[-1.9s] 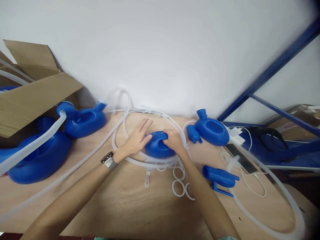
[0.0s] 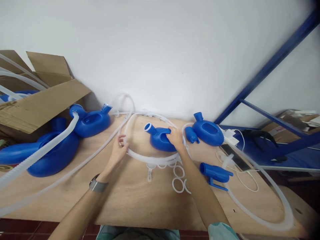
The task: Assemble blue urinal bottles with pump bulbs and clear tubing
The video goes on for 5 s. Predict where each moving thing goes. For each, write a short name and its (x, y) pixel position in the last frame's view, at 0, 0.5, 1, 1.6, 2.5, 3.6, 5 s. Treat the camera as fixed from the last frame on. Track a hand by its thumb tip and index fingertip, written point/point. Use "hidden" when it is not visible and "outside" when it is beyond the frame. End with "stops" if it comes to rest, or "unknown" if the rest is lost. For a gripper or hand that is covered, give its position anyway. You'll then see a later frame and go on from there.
long clear tube with cap connector: (140, 158) (137, 169) (145, 182) (149, 208) (118, 161) (123, 150) (122, 153)
left hand: (129, 143)/(127, 136) (116, 149)/(111, 144) (118, 154)/(117, 150) (139, 123)/(132, 113) (145, 127)/(142, 121) (144, 133)/(152, 125) (154, 115)/(156, 119)
right hand: (169, 133)/(167, 132) (166, 128)/(167, 119) (171, 123)/(171, 121) (176, 113)/(172, 105) (171, 132)/(170, 129) (171, 133)/(170, 132) (170, 134)/(170, 132)

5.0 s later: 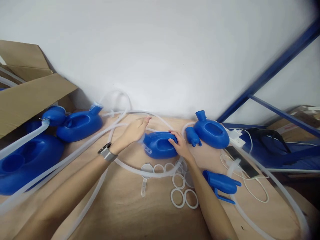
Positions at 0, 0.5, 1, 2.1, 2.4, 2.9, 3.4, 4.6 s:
blue urinal bottle: (160, 145) (160, 145) (160, 145) (157, 144) (151, 140) (150, 145) (150, 147) (150, 148)
long clear tube with cap connector: (106, 170) (111, 151) (111, 157) (107, 152) (103, 150) (98, 151) (94, 175) (99, 172)
left hand: (148, 117)/(152, 120) (151, 121)/(152, 125) (141, 148)/(140, 138) (141, 139)/(136, 125) (132, 136)/(129, 124) (129, 143)/(128, 127) (136, 141)/(138, 140) (130, 142)/(134, 143)
right hand: (168, 138)/(168, 135) (168, 138)/(167, 136) (168, 138)/(167, 135) (173, 135)/(173, 134) (174, 134)/(172, 132) (157, 144)/(157, 133) (159, 143)/(159, 136) (160, 144)/(159, 136)

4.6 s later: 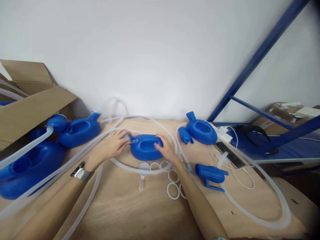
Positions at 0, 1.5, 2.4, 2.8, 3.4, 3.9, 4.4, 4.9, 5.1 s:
blue urinal bottle: (146, 147) (148, 146) (148, 147) (148, 147) (147, 147) (147, 147) (148, 141) (150, 136) (150, 136)
long clear tube with cap connector: (100, 170) (108, 150) (107, 150) (107, 149) (106, 149) (107, 148) (112, 159) (103, 149) (105, 149)
left hand: (127, 142)/(131, 143) (134, 136)/(130, 133) (136, 136)/(134, 142) (135, 135)/(134, 142) (134, 135)/(127, 125) (134, 136)/(133, 137) (135, 130)/(135, 127) (143, 161)/(147, 157) (141, 174)/(148, 168)
right hand: (155, 143)/(154, 136) (136, 137)/(143, 136) (138, 137)/(142, 136) (137, 137)/(142, 136) (137, 137)/(144, 137) (148, 136)/(149, 134) (171, 107)/(170, 106) (211, 123)/(211, 113) (204, 151)/(200, 150)

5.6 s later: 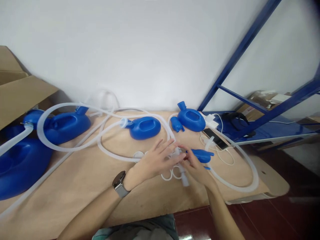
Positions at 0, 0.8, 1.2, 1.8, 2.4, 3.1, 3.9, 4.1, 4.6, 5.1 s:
long clear tube with cap connector: (100, 138) (99, 132) (95, 134) (97, 119) (95, 132) (98, 132) (101, 131) (100, 133) (94, 134) (91, 132)
blue funnel receiver with handle: (201, 157) (197, 141) (153, 115) (147, 112) (151, 122) (160, 131) (159, 131) (159, 130) (158, 124) (162, 124)
left hand: (172, 163)/(183, 156) (127, 127)/(135, 126) (132, 130)/(137, 126) (126, 129)/(130, 122) (131, 134)/(130, 142) (144, 143)/(136, 157) (147, 138)/(137, 156) (146, 139)/(136, 157) (138, 132)/(142, 140) (128, 133)/(136, 144)
right hand: (180, 158)/(176, 146) (193, 146)/(194, 136) (170, 127)/(175, 104) (167, 125)/(169, 109) (175, 129)/(176, 129) (185, 143)/(181, 145) unknown

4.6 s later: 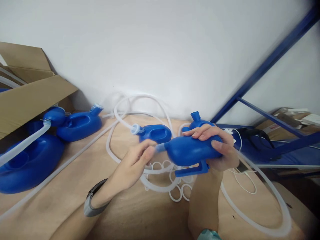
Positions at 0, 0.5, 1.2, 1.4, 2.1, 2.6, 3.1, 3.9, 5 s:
blue funnel receiver with handle: (193, 151) (198, 152) (192, 157) (193, 159) (184, 157) (179, 163) (183, 165) (187, 148) hidden
left hand: (155, 146)/(156, 154) (146, 148)/(151, 160) (151, 161)/(150, 161) (155, 164)/(153, 169) (153, 157)/(156, 165) (152, 162)/(150, 172) (155, 168)/(156, 174) (161, 157)/(159, 144) (145, 178)/(150, 163)
right hand: (211, 142)/(202, 140) (224, 156)/(214, 151) (212, 150)/(202, 148) (212, 149)/(202, 149) (193, 146)/(187, 147) (185, 152)/(179, 152) (189, 154)/(182, 155) (196, 134)/(190, 135) unknown

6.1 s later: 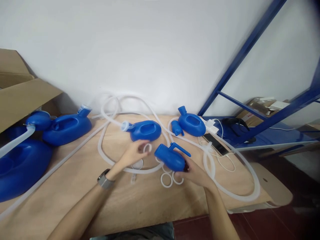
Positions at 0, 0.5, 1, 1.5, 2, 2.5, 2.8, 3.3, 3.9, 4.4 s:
long clear tube with cap connector: (100, 143) (98, 145) (98, 145) (97, 146) (95, 146) (95, 146) (96, 146) (95, 146) (95, 146) (92, 144)
blue funnel receiver with handle: (170, 158) (165, 166) (164, 175) (172, 191) (155, 185) (153, 177) (150, 191) (162, 174) (167, 158) (147, 141)
white plastic ring: (147, 148) (149, 157) (148, 170) (155, 194) (143, 183) (133, 174) (128, 189) (146, 172) (152, 153) (131, 139)
translucent lid with tab: (137, 165) (137, 165) (137, 165) (137, 165) (137, 165) (137, 165) (137, 165) (137, 165) (128, 142) (104, 134)
left hand: (149, 153)/(151, 146) (150, 166)/(152, 150) (149, 181)/(155, 158) (151, 212)/(165, 175) (127, 162)/(158, 141) (130, 145)/(149, 133) (130, 159)/(152, 143) (144, 150)/(149, 142) (138, 143)/(131, 145) (122, 136)/(123, 144)
right hand: (172, 173)/(171, 148) (167, 182)/(162, 151) (162, 183)/(162, 162) (176, 185)/(164, 173) (152, 182)/(151, 168) (150, 188)/(149, 165) (147, 203)/(144, 175) (161, 184)/(159, 161) (164, 163)/(167, 148) (143, 151)/(147, 132)

